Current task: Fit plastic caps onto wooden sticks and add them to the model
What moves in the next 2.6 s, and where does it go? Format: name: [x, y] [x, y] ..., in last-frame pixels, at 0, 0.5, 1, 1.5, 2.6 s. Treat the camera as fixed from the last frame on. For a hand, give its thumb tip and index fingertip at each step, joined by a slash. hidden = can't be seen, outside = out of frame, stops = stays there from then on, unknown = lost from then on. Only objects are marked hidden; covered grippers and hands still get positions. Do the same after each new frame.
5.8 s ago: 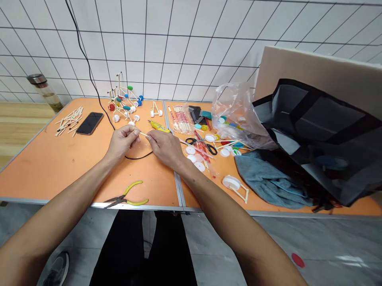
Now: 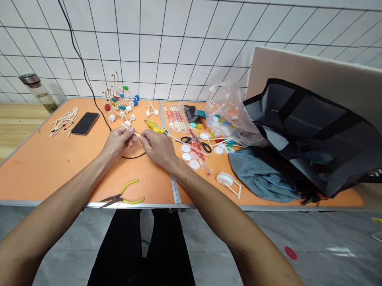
left hand: [140, 124]/[133, 135] [143, 133]/[136, 135] [143, 135]/[136, 137] [139, 129]/[132, 138] [139, 129]/[133, 143]

